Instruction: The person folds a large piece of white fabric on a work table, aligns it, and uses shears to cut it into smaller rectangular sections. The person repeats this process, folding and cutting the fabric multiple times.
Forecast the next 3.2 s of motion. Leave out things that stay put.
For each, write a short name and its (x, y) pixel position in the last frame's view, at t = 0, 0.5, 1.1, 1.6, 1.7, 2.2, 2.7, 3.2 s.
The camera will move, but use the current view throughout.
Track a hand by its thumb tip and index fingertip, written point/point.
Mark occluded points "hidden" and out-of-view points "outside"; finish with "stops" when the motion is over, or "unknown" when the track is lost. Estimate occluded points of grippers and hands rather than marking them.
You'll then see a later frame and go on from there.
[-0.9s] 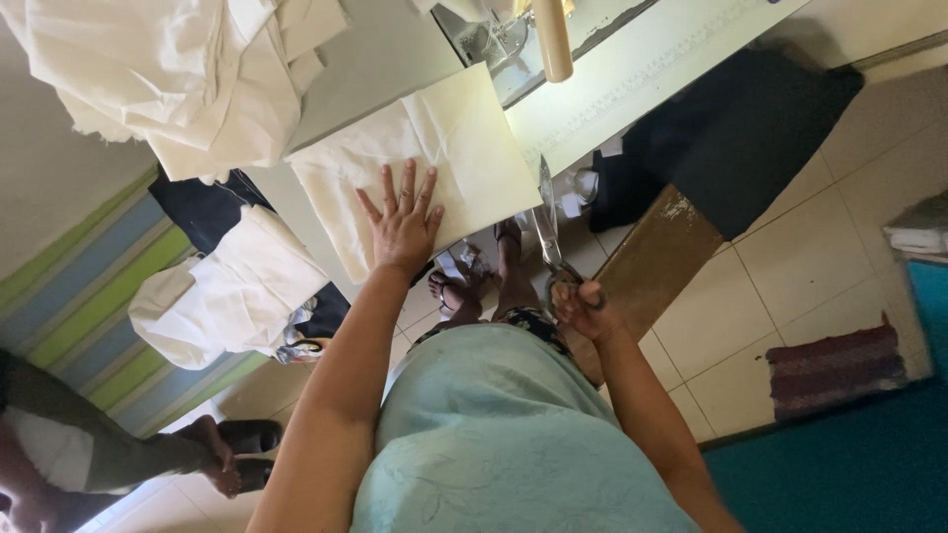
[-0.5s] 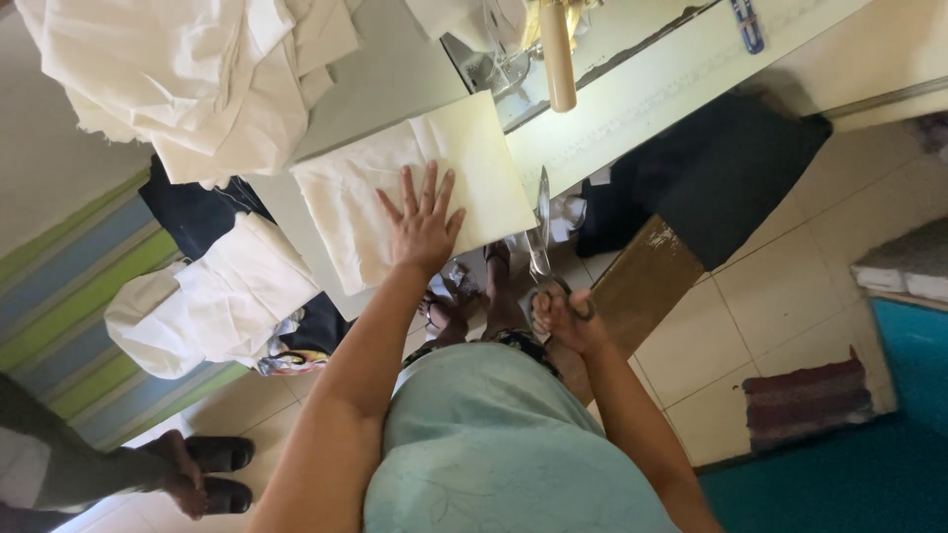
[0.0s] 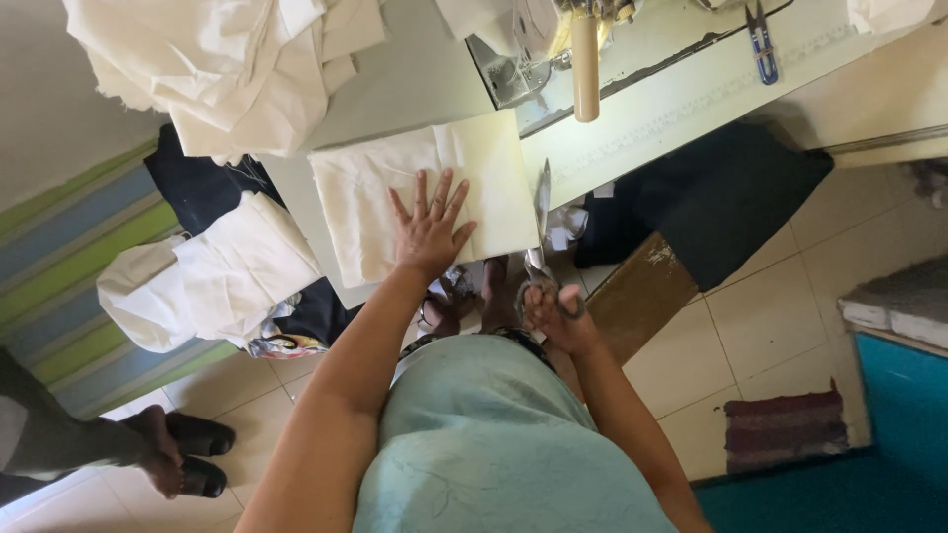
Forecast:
folded white fabric: (425, 198) (424, 203) (427, 208) (425, 212) (425, 210) (426, 215) (428, 217) (428, 164)
large metal shears: (541, 241) (536, 228) (535, 225) (534, 228) (535, 222) (534, 205) (560, 183) (650, 103)
left hand: (475, 224)/(467, 181) (474, 230)/(468, 187) (473, 236)/(468, 192) (473, 237)/(468, 194) (472, 239)/(468, 197) (472, 243)/(466, 200) (470, 236)/(469, 198) (400, 119)/(395, 97)
right hand: (577, 286)/(537, 301) (564, 268)/(528, 284) (553, 256)/(536, 272) (576, 254)/(530, 278) (573, 246)/(533, 272) (552, 243)/(536, 259) (564, 217)/(561, 230) (639, 160)/(645, 142)

